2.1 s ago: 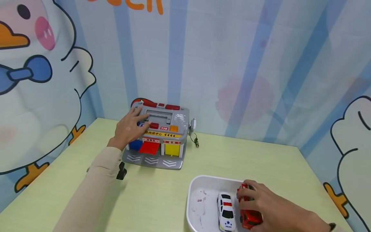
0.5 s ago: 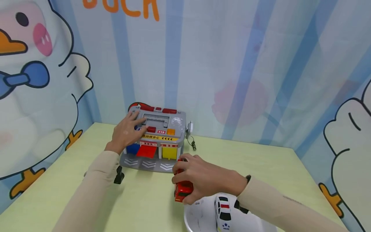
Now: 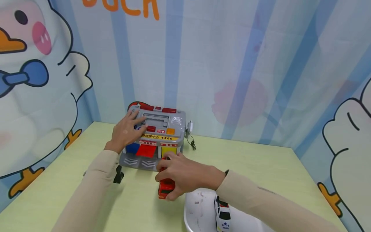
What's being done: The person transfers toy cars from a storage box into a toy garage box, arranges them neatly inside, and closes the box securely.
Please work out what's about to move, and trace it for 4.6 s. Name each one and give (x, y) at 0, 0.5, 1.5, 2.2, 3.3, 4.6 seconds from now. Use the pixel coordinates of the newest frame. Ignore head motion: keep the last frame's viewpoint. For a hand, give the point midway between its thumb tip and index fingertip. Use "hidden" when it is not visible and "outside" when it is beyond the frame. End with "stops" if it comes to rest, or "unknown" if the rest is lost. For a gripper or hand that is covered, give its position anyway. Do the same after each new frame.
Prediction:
red toy fire truck: (166, 182) (157, 181) (150, 182) (146, 176) (146, 168) (148, 164)
right hand: (163, 185) (155, 184) (149, 186) (145, 177) (145, 166) (152, 160)

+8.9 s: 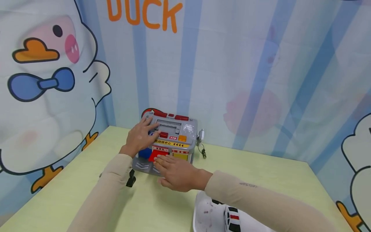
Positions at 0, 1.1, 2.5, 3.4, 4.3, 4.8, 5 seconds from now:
right hand: (159, 168) (161, 172) (163, 172) (165, 135) unknown

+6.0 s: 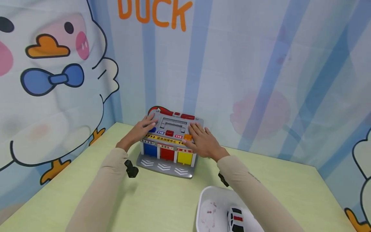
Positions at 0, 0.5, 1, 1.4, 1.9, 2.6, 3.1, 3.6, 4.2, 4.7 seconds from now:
left hand: (158, 121) (158, 123) (159, 124) (159, 124) (157, 126) (154, 128) unknown

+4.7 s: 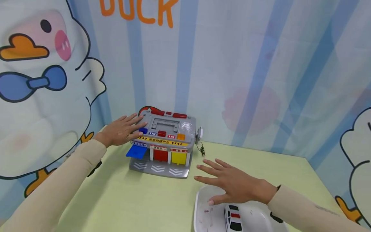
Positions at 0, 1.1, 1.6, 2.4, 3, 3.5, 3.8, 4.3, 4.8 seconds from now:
white toy police car: (233, 218) (233, 218) (233, 218) (235, 222) (230, 211) (215, 195) (207, 190) (187, 182) (171, 183)
right hand: (200, 184) (220, 224) (221, 229) (223, 229) (219, 215) (208, 201) (200, 195) (182, 187) (167, 188)

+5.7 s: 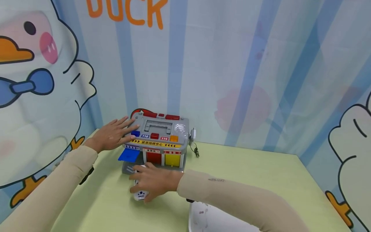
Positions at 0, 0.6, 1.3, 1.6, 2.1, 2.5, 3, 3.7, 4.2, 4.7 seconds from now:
white toy police car: (141, 186) (135, 181) (133, 178) (131, 177) (130, 175) (131, 174) (132, 171) (131, 169) stops
right hand: (141, 192) (136, 186) (134, 183) (132, 182) (131, 179) (131, 176) (133, 170) (136, 164) (136, 168) (138, 172)

